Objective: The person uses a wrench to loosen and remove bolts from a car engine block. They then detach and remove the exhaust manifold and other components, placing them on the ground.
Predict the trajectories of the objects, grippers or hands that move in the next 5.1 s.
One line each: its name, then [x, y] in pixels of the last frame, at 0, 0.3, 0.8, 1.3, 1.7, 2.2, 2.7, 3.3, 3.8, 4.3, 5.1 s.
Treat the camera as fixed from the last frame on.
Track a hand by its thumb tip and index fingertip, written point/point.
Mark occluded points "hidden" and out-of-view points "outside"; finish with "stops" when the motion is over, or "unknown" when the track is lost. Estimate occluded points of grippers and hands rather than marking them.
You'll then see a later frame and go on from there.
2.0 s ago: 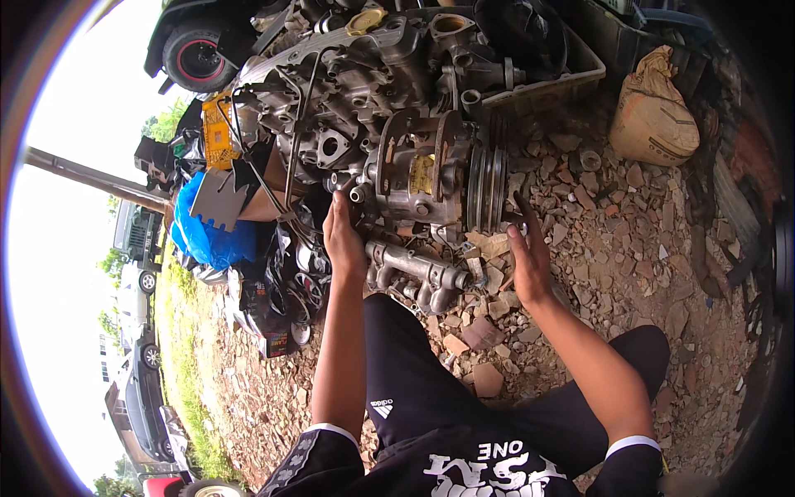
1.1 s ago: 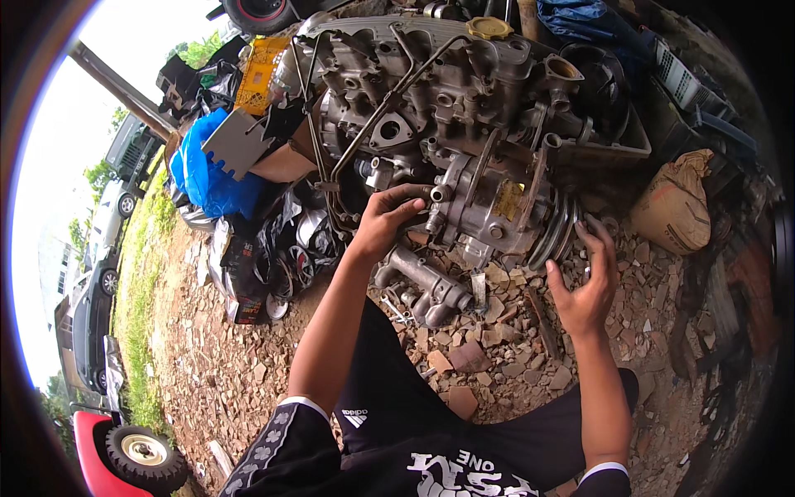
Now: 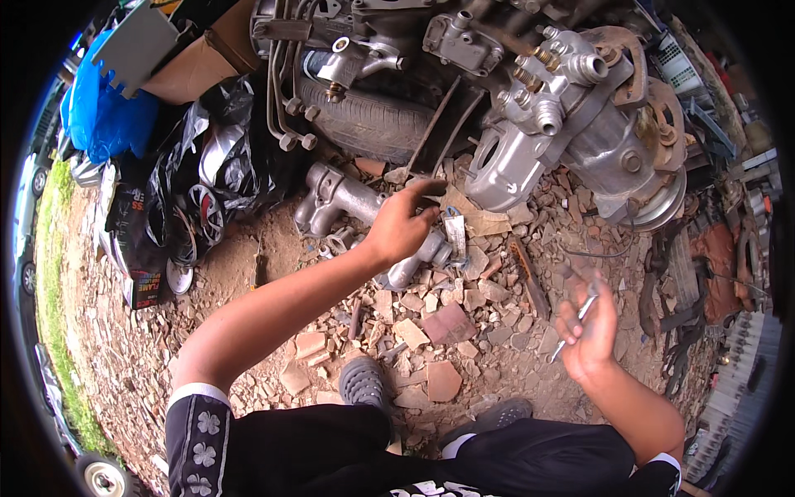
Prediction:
small silver combination wrench: [574, 326] [533, 361] [515, 270] [472, 297] [482, 310] [492, 299] [550, 338] [527, 231] [524, 211] [519, 209] [517, 206]
left hand: [436, 209]/[445, 185] [493, 208]/[480, 159] [503, 201]/[479, 154] [482, 197]/[479, 162] [470, 192]/[470, 156] [490, 206]/[490, 149] [492, 114]/[497, 155] [519, 137]/[512, 161] [508, 142]/[508, 152] [498, 138]/[492, 158] [492, 137]/[478, 149]
right hand: [594, 272]/[577, 263] [529, 338]/[523, 321] [521, 222]/[515, 219] [476, 263]/[464, 272] [485, 263]/[471, 269] [495, 282]/[484, 282] [554, 321]/[545, 317] [534, 207]/[538, 190] [524, 215]/[529, 200] [518, 217]/[516, 200] [507, 214]/[496, 208]

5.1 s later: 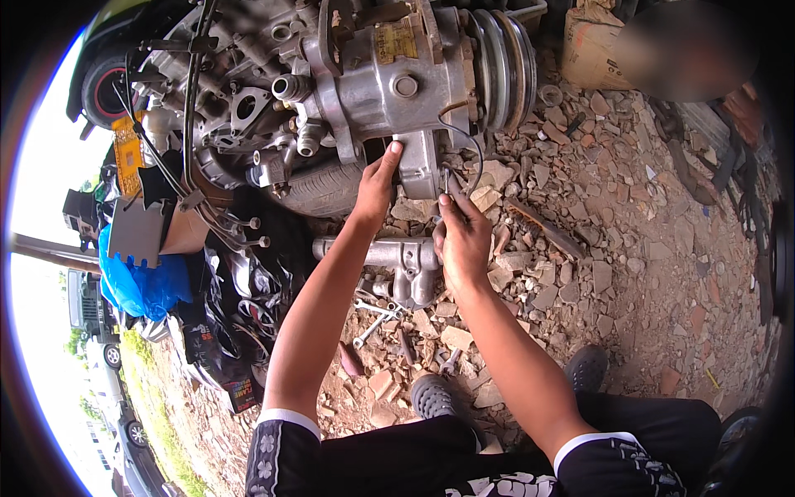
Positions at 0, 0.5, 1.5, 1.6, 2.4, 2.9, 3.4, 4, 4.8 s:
small silver combination wrench: [446, 184] [455, 185] hidden hidden [431, 308] [450, 319] stops
shiny combination wrench: [373, 308] [373, 308] hidden hidden [394, 284] [479, 230] [453, 179] [450, 183] [432, 331]
left hand: [395, 143]/[408, 155] [398, 145]/[411, 150] [390, 318]/[391, 301] [387, 315]/[389, 301] [398, 288]/[400, 290] [388, 208]/[387, 196] [426, 166]/[394, 133] [424, 169]/[396, 135] [390, 324]/[385, 305]
right hand: [444, 196]/[433, 198] [445, 204]/[450, 183] [435, 302]/[427, 293] [434, 303]/[426, 294] [411, 298]/[405, 289] [476, 244]/[480, 221] [449, 196]/[444, 190] [444, 205]/[451, 174] [430, 332]/[430, 316]

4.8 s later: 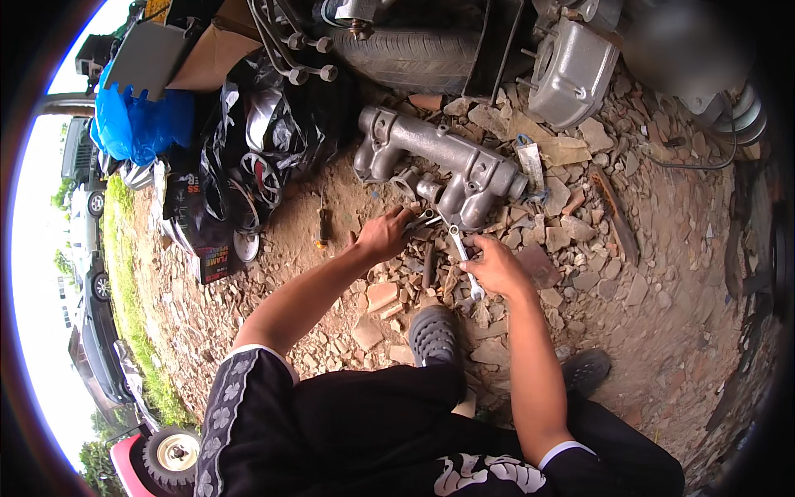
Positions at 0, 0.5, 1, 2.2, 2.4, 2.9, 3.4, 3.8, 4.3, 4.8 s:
silver cast metal manifold: [437, 149] [437, 149] [437, 149] [437, 149] [437, 149] [437, 149] [432, 148] [454, 166] [386, 221] [306, 317]
shiny combination wrench: [465, 260] [476, 261] [535, 230] [530, 217] stops
long combination wrench: [422, 221] [430, 222] [408, 223] [457, 270] [423, 253] stops
left hand: [416, 231]/[417, 208] [426, 232]/[428, 215] [387, 250]/[392, 235] [444, 271]/[452, 255] [403, 246]/[405, 241] [404, 241]/[401, 219] [388, 179]/[365, 167] [383, 165]/[379, 172] [303, 234]/[303, 231] [248, 329]/[249, 328]
right hand: [462, 261]/[467, 242] [480, 249]/[487, 243] [551, 216]/[547, 220] [516, 234]/[522, 230] [516, 239]/[522, 234] [492, 266]/[499, 253] [503, 175]/[533, 157] [497, 227]/[526, 201] [451, 285]/[472, 244] [361, 352]/[373, 324]

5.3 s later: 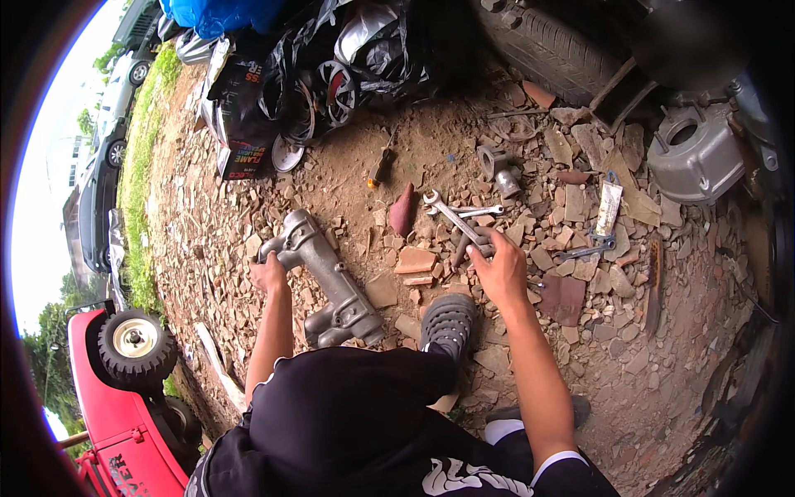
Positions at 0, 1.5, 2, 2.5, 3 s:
small silver combination wrench: hidden [507, 276] [519, 261] [497, 234] [497, 234]
long combination wrench: [457, 221] [515, 207] stops
left hand: [280, 247]/[263, 250] [427, 225]/[432, 197] [452, 224]/[444, 203] [462, 233]/[447, 215] [452, 222]/[446, 218]
right hand: [476, 249]/[484, 232] [519, 292]/[529, 276] [529, 280]/[534, 267] [579, 253]/[591, 244] [587, 247]/[613, 239]

